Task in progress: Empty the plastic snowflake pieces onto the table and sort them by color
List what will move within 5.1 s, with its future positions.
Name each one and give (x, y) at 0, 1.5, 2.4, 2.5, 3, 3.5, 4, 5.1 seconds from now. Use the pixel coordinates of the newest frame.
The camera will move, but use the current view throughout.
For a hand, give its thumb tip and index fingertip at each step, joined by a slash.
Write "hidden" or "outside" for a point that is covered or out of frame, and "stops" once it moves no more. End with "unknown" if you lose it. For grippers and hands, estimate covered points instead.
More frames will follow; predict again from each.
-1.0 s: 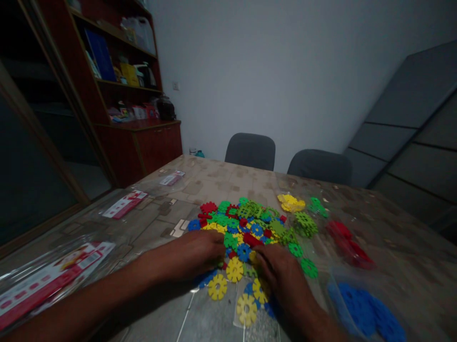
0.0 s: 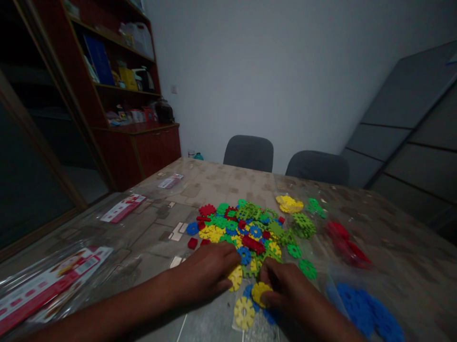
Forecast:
pile of mixed-color plastic pieces: (241, 234) (241, 234) (241, 234) (241, 234) (241, 234) (237, 236) (243, 232) (237, 247)
bunch of yellow snowflake discs: (248, 290) (240, 298) (267, 273) (292, 249) (300, 197) (291, 203) stops
left hand: (229, 288)/(236, 274) (220, 312)/(231, 284) (226, 265)/(229, 264) (225, 262)/(228, 261) (215, 230)/(215, 231) (213, 224)/(215, 208) (218, 217)/(222, 213) (220, 219)/(222, 212)
right hand: (271, 304)/(264, 292) (259, 316)/(249, 302) (274, 277)/(268, 261) (297, 250)/(292, 240) (302, 187)/(304, 186) (254, 212)/(259, 208) (222, 241)/(226, 225) (271, 268)/(274, 248)

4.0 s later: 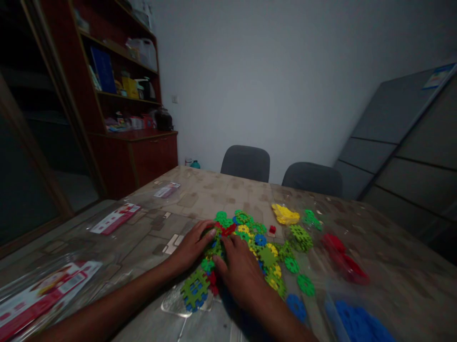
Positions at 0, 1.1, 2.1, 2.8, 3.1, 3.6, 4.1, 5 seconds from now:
pile of mixed-color plastic pieces: (241, 245) (235, 262) (231, 271) (223, 278) (227, 275) (231, 275) (228, 263) (228, 263)
bunch of olive-green square pieces: hidden (234, 310) (234, 310) (234, 310) (234, 310) (234, 310) (233, 312) (266, 275)
left hand: (215, 229)/(219, 224) (217, 231)/(219, 223) (236, 238)/(239, 231) (224, 238)/(229, 231) (212, 238)/(216, 226) (220, 244)/(223, 234) outside/(224, 301) (226, 305)/(228, 311)
right hand: (219, 254)/(223, 237) (268, 284)/(272, 261) (252, 232)/(253, 232) (229, 233)/(226, 238) (265, 263)/(264, 251) (261, 271)/(253, 264) (237, 328)/(238, 299) (270, 263)/(265, 259)

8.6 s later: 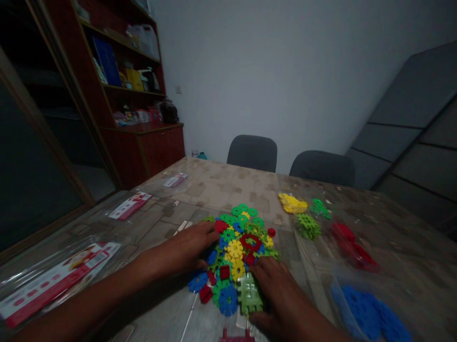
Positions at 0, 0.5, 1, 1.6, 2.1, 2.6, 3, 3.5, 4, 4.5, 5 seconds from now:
bunch of olive-green square pieces: (249, 294) (251, 293) (253, 299) (266, 289) (335, 230) (324, 236) (323, 238) (320, 245) (321, 249) stops
left hand: (204, 266)/(224, 242) (231, 262)/(229, 264) (239, 278)/(239, 281) (227, 260)/(226, 265) (223, 261)/(224, 264) (223, 257)/(225, 260) unknown
right hand: (262, 323)/(245, 269) (264, 325)/(246, 268) (257, 332)/(243, 275) (276, 318)/(259, 277) (335, 240)/(328, 228) (329, 248)/(321, 233) (325, 247)/(331, 244) (324, 238)/(325, 248) (278, 341)/outside (244, 284)/(234, 269) (246, 265)/(247, 270)

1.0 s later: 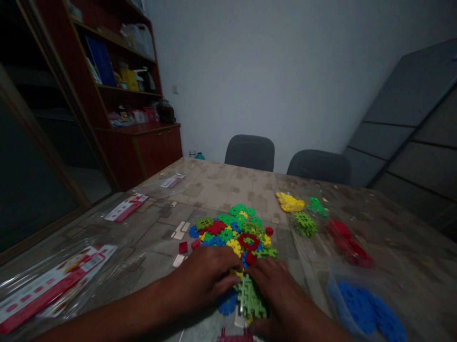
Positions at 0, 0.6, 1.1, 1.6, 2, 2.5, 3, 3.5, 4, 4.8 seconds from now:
bunch of olive-green square pieces: (251, 297) (263, 287) (332, 228) (321, 234) (320, 235) (317, 243) (316, 247) stops
bunch of blue snowflake discs: hidden hidden hidden hidden hidden hidden (212, 252) (212, 252) (208, 259) (206, 266)
left hand: (237, 278)/(237, 281) (225, 260)/(224, 264) (221, 261)/(222, 264) (221, 257)/(223, 260) unknown
right hand: (255, 330)/(241, 274) (273, 315)/(257, 276) (331, 238)/(325, 226) (326, 245)/(318, 231) (322, 245)/(328, 241) (321, 235)/(322, 245) (276, 339)/(266, 341) (242, 283)/(232, 268) (244, 264)/(245, 270) (239, 300)/(237, 289)

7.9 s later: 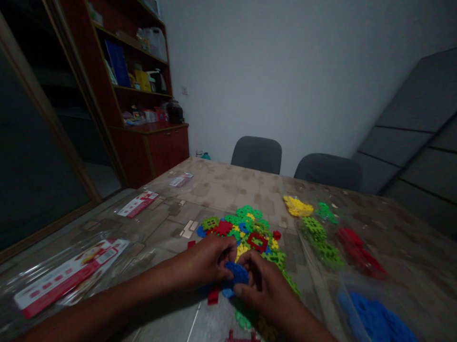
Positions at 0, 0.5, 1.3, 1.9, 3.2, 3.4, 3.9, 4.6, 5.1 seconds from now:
bunch of blue snowflake discs: (236, 276) (327, 240) (372, 314) stops
bunch of green snowflake discs: hidden (260, 292) (260, 292) (258, 294) (252, 266) (236, 241) (241, 244) (237, 258) (229, 258)
left hand: (226, 278)/(227, 267) (228, 243)/(230, 239) (225, 247)/(227, 250) (238, 339)/(248, 313) (215, 243)/(213, 239) (214, 248)/(224, 236) (211, 248)/(214, 240) (206, 268)/(222, 257) (215, 265)/(217, 252)
right hand: (237, 290)/(237, 277) (331, 241)/(323, 231) (392, 293)/(379, 286) (276, 322)/(271, 306) (257, 269)/(257, 268) (241, 246)/(238, 238) (245, 245)/(248, 244) (243, 263)/(245, 259) (236, 265)/(244, 257)

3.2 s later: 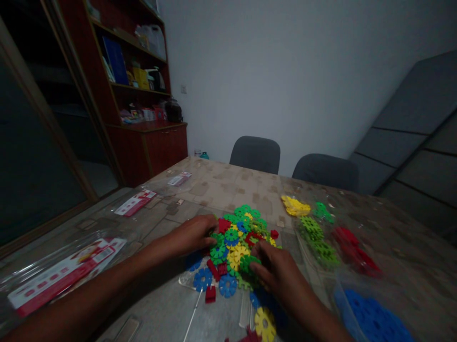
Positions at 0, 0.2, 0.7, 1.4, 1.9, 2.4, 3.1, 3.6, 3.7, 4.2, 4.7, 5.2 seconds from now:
bunch of green snowflake discs: (249, 265) (234, 240) (239, 243) (235, 257) (227, 257) (228, 247) (331, 201) (323, 205) stops
red square plastic plate: (224, 225) (224, 225) (224, 225) (224, 225) (224, 225) (224, 225) (224, 225) (224, 225) (220, 223) (223, 240) (223, 257) (220, 261)
left hand: (213, 242)/(211, 239) (212, 247)/(222, 236) (209, 248)/(212, 239) (204, 267)/(219, 257) (213, 264)/(214, 251) (220, 251)/(222, 241) (223, 230)/(227, 224) (216, 227)/(219, 224) (214, 229)/(219, 221) (217, 251)/(225, 242) (217, 270)/(231, 243) (216, 233)/(218, 230)
right hand: (254, 268)/(254, 267) (239, 245)/(236, 237) (243, 245)/(246, 244) (240, 262)/(243, 258) (234, 264)/(242, 256) (226, 252)/(234, 250) (325, 192)/(326, 191) (314, 206)/(309, 205) (294, 227)/(286, 224) (256, 271)/(246, 252) (263, 263)/(254, 249) (244, 284)/(242, 254)

